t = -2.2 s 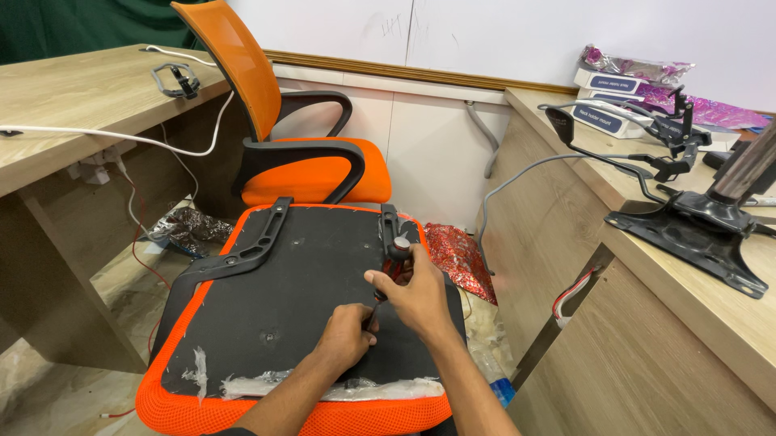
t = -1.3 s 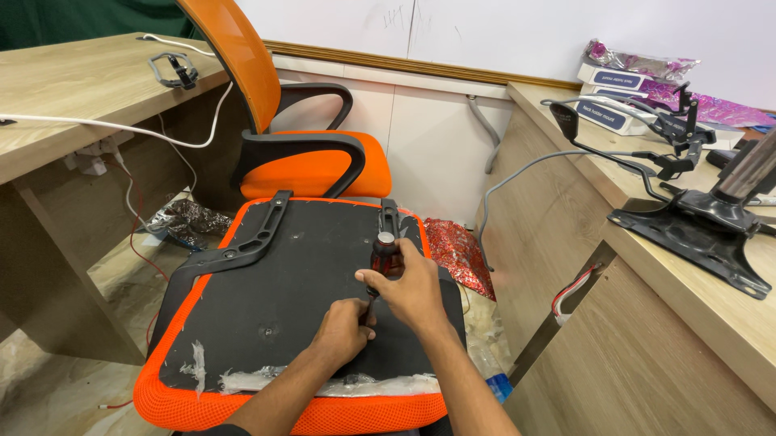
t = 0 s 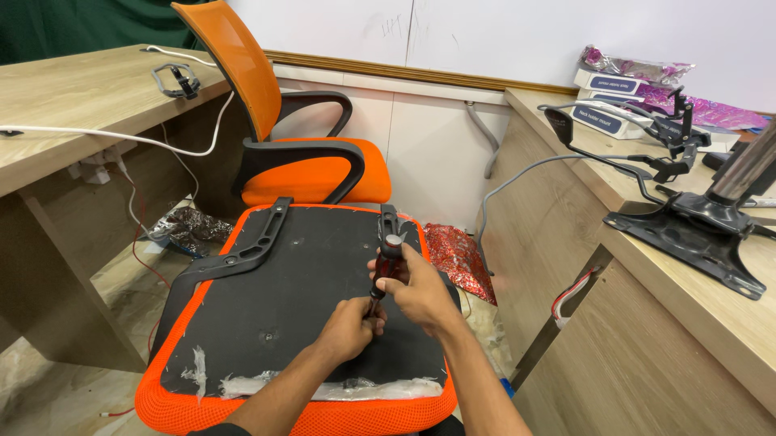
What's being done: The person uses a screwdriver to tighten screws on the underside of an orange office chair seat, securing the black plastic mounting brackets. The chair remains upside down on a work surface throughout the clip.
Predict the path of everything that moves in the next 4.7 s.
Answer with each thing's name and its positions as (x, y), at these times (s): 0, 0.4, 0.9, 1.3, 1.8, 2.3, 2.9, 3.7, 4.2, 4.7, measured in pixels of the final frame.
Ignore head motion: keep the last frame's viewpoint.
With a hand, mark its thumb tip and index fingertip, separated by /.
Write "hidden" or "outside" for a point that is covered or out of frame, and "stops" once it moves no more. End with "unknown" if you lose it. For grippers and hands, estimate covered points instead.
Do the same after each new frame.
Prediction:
left hand: (374, 320)/(380, 321) (379, 319)/(374, 323) (381, 314)/(376, 319) (378, 310)/(377, 315) (376, 314)/(381, 318) (379, 315)/(380, 320) (378, 324)/(373, 326) (378, 326)/(369, 321) (372, 330)/(363, 330) (372, 329)/(364, 326)
right hand: (373, 282)/(379, 251) (364, 287)/(376, 257) (365, 287)/(377, 264) (362, 280)/(386, 260) (370, 284)/(388, 265) (368, 279)/(394, 262) (364, 282)/(377, 258) (372, 289)/(391, 270) (365, 296)/(386, 280) (358, 295)/(378, 278)

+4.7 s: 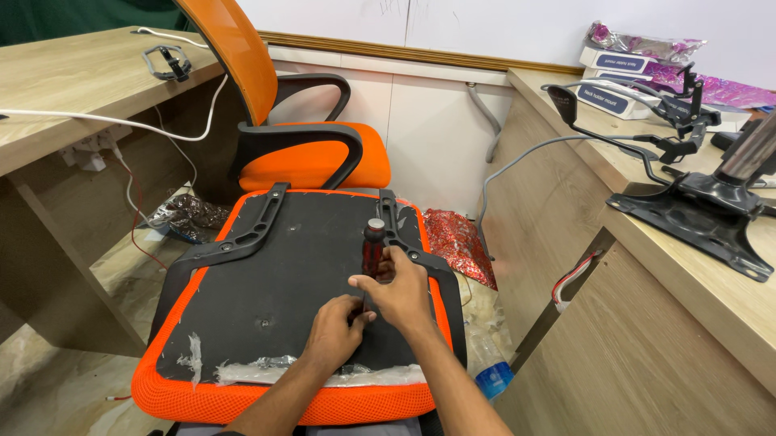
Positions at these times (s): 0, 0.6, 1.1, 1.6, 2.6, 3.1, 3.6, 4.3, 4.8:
screwdriver with red and black handle: (372, 252) (380, 257) (391, 256) (386, 251) (388, 254) (381, 251) (381, 253) (390, 259) (378, 252)
right hand: (355, 280)/(374, 263) (353, 279)/(379, 267) (368, 266)/(385, 261) (365, 265)/(387, 254) (366, 267)/(383, 246) (363, 267)/(377, 245) (363, 266)/(375, 245) (366, 270)/(389, 250) (359, 268)/(383, 255)

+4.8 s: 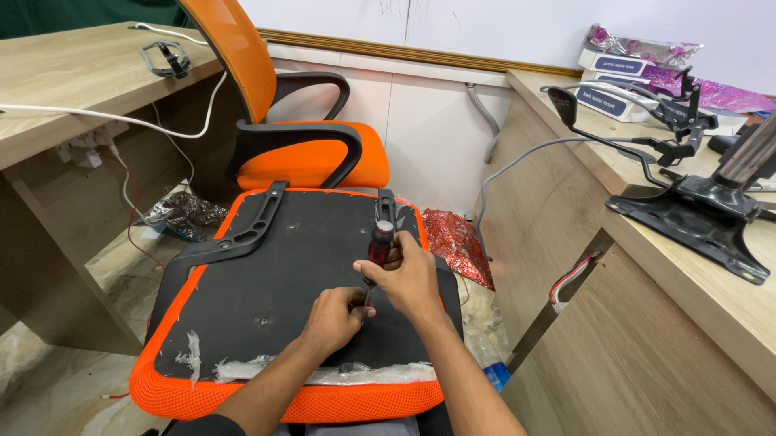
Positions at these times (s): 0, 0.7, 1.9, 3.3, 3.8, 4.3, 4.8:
screwdriver with red and black handle: (378, 252) (384, 255) (370, 261) (379, 261) stops
right hand: (359, 267)/(383, 255) (359, 270)/(377, 254) (354, 276)/(359, 246) (362, 270)/(372, 236) (360, 274)/(370, 245) (365, 270)/(380, 237) (358, 267)/(371, 241)

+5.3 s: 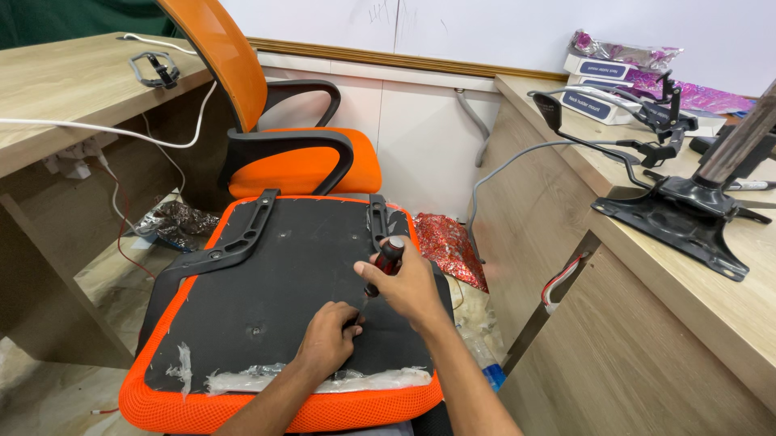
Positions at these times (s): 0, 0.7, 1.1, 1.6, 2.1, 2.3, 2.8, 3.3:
right hand: (356, 265)/(381, 256) (356, 276)/(377, 261) (361, 280)/(369, 249) (360, 286)/(362, 254) (355, 283)/(365, 257) (359, 273)/(387, 262) (356, 276)/(377, 263) (361, 269)/(389, 262)

